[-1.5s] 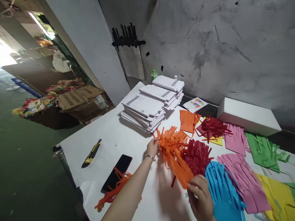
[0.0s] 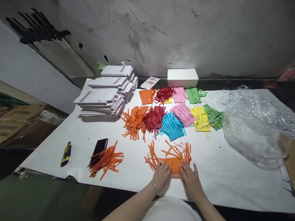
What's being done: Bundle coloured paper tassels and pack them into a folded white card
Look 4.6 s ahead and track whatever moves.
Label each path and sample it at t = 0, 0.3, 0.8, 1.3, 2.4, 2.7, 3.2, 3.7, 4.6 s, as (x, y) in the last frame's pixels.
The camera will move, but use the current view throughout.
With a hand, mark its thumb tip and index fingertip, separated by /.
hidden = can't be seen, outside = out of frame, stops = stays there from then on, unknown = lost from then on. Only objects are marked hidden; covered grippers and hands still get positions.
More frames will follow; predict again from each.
left hand: (169, 170)/(171, 173) (169, 177)/(170, 177) (166, 160)/(167, 166) (164, 164)/(166, 167) (166, 164)/(166, 167) (165, 162)/(166, 165) (169, 167)/(170, 169) (166, 166)/(168, 168) (167, 165)/(168, 167)
right hand: (184, 174)/(178, 167) (179, 175)/(179, 176) (180, 159)/(180, 163) (182, 158)/(180, 160) (180, 161)/(179, 165) (179, 161)/(178, 161) (173, 166)/(172, 167) (181, 164)/(180, 167) (172, 165)/(171, 167)

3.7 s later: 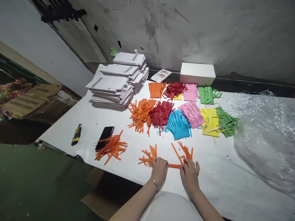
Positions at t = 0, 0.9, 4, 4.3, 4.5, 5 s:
orange fringed paper tassel: (174, 166) (170, 164) hidden (254, 173) (275, 170) (252, 182)
left hand: (167, 164)/(168, 166) (168, 163)/(169, 165) (256, 139)/(260, 141) (283, 142)/(275, 142) outside/(291, 157) (283, 187)/(263, 183)
right hand: (183, 166)/(181, 168) (173, 164)/(172, 167) unknown

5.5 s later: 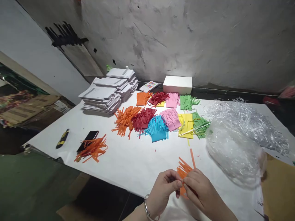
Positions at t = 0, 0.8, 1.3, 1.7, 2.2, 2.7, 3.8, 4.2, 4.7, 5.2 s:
orange fringed paper tassel: (183, 178) (181, 174) (174, 172) (159, 179) (101, 145) (96, 143) stops
left hand: (184, 182)/(181, 183) (181, 175)/(178, 176) (171, 174)/(173, 179) (153, 172)/(156, 175) (99, 134)/(99, 133) (136, 125)/(136, 126) stops
right hand: (184, 188)/(184, 195) (182, 177)/(179, 182) (176, 178)/(171, 176) unknown

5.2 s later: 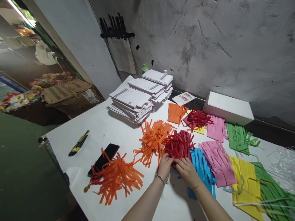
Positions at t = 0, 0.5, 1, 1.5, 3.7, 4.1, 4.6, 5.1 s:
red fringed paper tassel: (178, 149) (180, 150) (180, 152) (199, 191) (202, 213) (202, 213) (202, 213) outside
red fringed paper sheets: hidden hidden hidden (195, 189) (200, 214) (200, 214) (200, 214) outside
left hand: (176, 156)/(172, 156) (180, 163)/(182, 160) (178, 150)/(176, 152) (172, 146)/(174, 145) unknown
right hand: (177, 165)/(174, 166) (181, 163)/(182, 164) (184, 169)/(184, 172) outside unknown

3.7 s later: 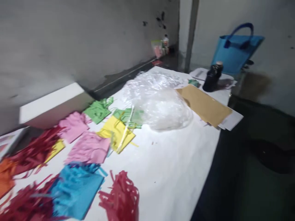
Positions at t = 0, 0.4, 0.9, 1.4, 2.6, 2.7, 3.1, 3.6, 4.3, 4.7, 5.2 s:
red fringed paper tassel: (122, 201) (122, 201) (122, 201) outside outside outside outside outside outside outside outside
red fringed paper sheets: (122, 204) (122, 204) (122, 204) outside outside outside outside stops

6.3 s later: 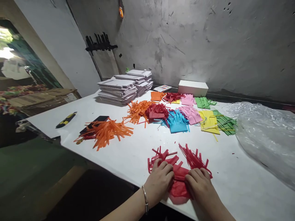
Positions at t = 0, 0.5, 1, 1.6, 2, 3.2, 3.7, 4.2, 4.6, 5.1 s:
red fringed paper tassel: (179, 174) (180, 173) (181, 170) (197, 156) (225, 170) hidden hidden (223, 183) (218, 177) (237, 190)
red fringed paper sheets: (178, 192) (178, 192) (178, 192) (176, 162) (173, 145) stops
clear plastic bag: (269, 144) (269, 144) (269, 144) (269, 144) (269, 144) (279, 146) (257, 160) (267, 157) stops
left hand: (175, 175)/(173, 177) (173, 171)/(172, 174) (182, 175)/(180, 175) (175, 174)/(172, 163) (203, 163)/(209, 161) unknown
right hand: (189, 178)/(186, 184) (190, 175)/(186, 178) (187, 170)/(184, 175) (228, 146)/(224, 145) (250, 180)/(233, 168) (269, 156)/(269, 156) (214, 166)/(217, 158) (227, 182)/(222, 186) (229, 191)/(231, 196) (246, 185)/(238, 185)

